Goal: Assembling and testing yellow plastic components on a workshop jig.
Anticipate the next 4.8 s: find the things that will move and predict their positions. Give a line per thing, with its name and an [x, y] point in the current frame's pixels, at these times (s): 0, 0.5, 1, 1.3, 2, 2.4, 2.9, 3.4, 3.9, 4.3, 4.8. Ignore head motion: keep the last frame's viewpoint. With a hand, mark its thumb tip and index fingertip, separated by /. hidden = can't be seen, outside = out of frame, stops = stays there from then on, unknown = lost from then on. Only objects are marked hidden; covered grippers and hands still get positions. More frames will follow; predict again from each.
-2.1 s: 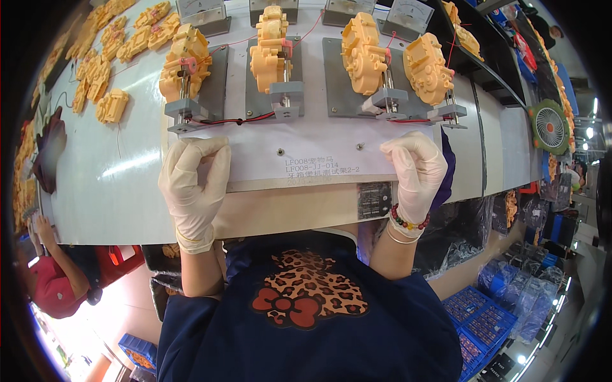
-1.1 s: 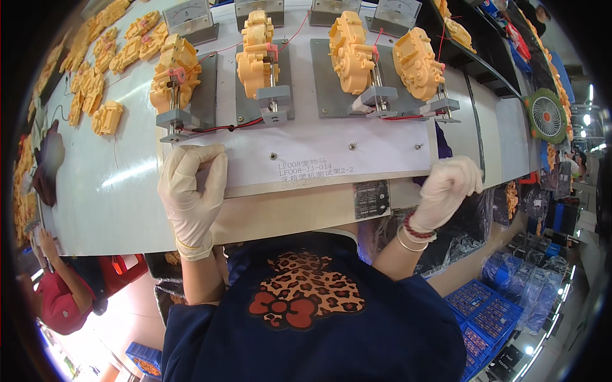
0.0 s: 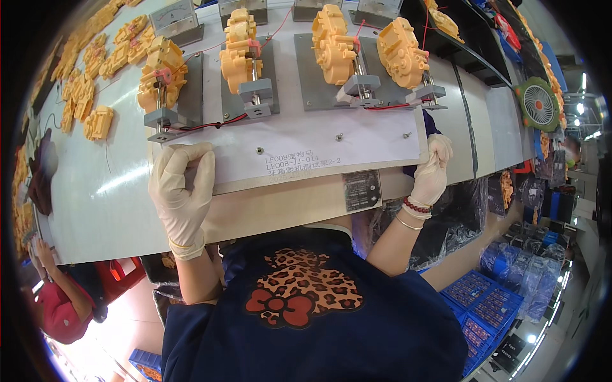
left hand: [205, 155]/[202, 149] [206, 155]/[203, 149] [207, 155]/[204, 149] [207, 156]/[204, 150] [192, 153]/[189, 162] [189, 157]/[183, 169] [267, 147]/[259, 147] [176, 152]/[171, 163] [173, 149]/[171, 160] [173, 156]/[167, 144] [164, 151]/[163, 144]
right hand: [451, 147]/[450, 154] [465, 157]/[456, 175] [476, 160]/[461, 175] [381, 136]/[385, 124] [402, 133]/[409, 124] [404, 136]/[408, 129] [335, 139]/[340, 136] [270, 156]/[286, 154] [266, 154]/[284, 155] [267, 152]/[284, 152] [262, 155]/[280, 155]

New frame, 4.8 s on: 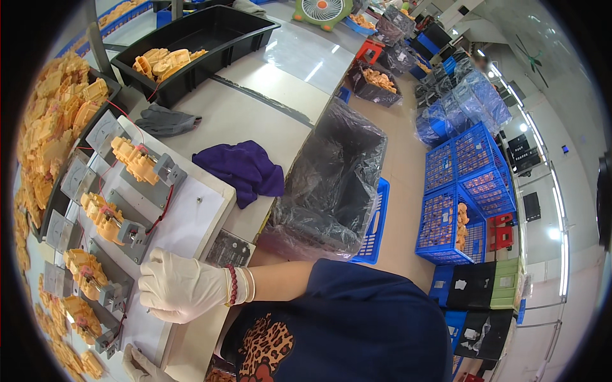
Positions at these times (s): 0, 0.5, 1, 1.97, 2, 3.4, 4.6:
left hand: [130, 348]/[128, 344] [134, 345]/[136, 346] stops
right hand: [155, 310]/[161, 300] [155, 318]/[155, 308] [156, 319]/[157, 309] [150, 316]/[154, 305] [151, 316]/[154, 305] [173, 261]/[172, 252] [173, 255]/[169, 246]

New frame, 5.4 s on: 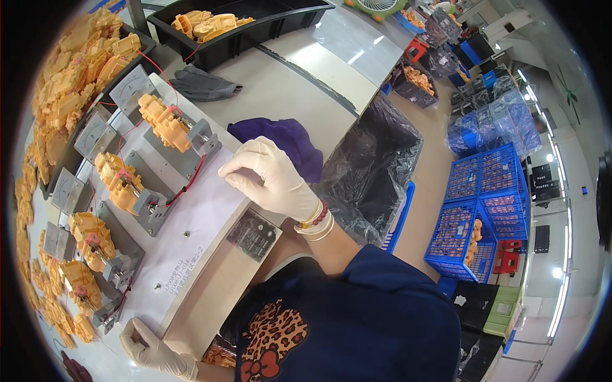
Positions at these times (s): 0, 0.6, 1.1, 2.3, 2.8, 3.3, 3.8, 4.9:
left hand: [133, 319]/[136, 321] [133, 319]/[136, 321] [133, 319]/[137, 321] [134, 323]/[128, 317] [134, 321]/[129, 316] [143, 316]/[143, 319] [96, 302]/[78, 286] outside
right hand: [230, 179]/[228, 174] [225, 172]/[227, 168] [231, 171]/[234, 171] [234, 169]/[229, 167] [236, 168]/[231, 166] [215, 229]/[197, 214] [146, 335]/[107, 321] [182, 247]/[163, 233]

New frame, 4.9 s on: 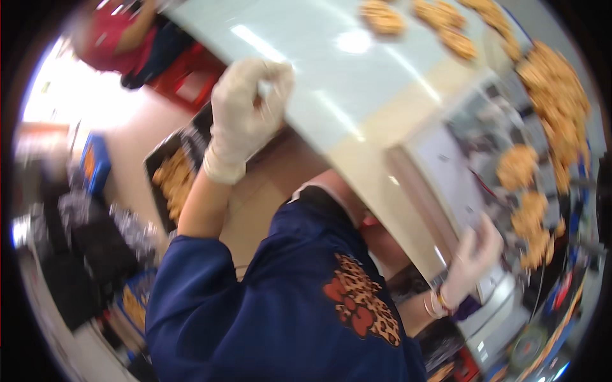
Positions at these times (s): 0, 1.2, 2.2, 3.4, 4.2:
left hand: [286, 78]/[281, 70] [446, 172]/[449, 166] stops
right hand: [474, 231]/[487, 219] [453, 206]/[465, 201] [454, 201]/[459, 206] [452, 203]/[463, 202] [455, 208]/[463, 206]

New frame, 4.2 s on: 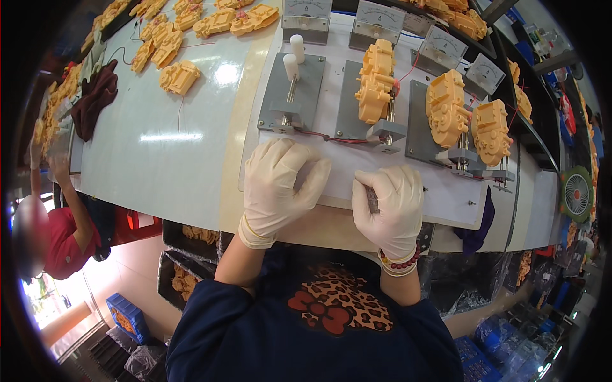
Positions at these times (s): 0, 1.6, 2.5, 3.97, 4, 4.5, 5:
yellow plastic gearbox: [376, 82] [376, 82] [395, 47] hidden hidden hidden hidden
yellow plastic gearbox: [446, 109] [446, 109] hidden [411, 68] [408, 66] [406, 13] [471, 263]
right hand: [362, 181]/[363, 178] [358, 176]/[363, 171] [367, 188]/[386, 144] [414, 193]/[441, 169] [412, 194]/[439, 170] [400, 177]/[442, 151] [497, 234]/[521, 214]

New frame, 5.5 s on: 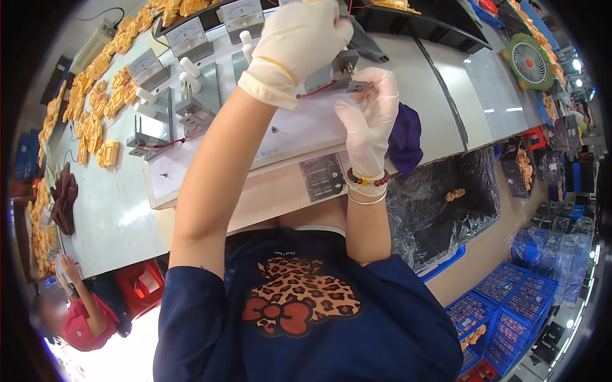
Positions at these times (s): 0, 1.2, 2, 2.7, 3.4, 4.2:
yellow plastic gearbox: [330, 17] [408, 211] stops
yellow plastic gearbox: [108, 154] [112, 152] [109, 166] [115, 103] [122, 119] [122, 119]
yellow plastic gearbox: [114, 103] [114, 103] [114, 103] [114, 103] [114, 103] [112, 172]
left hand: [344, 17]/[333, 12] [119, 158]/[108, 146] [88, 188]/[96, 164] [123, 96]/[109, 84] [111, 97]/[103, 82] [95, 177]/[107, 160]
right hand: [337, 103]/[353, 76] [254, 169]/[235, 136] [161, 185]/[140, 145] [168, 191]/[145, 162] [189, 204]/[158, 152] [207, 158]/[193, 113]

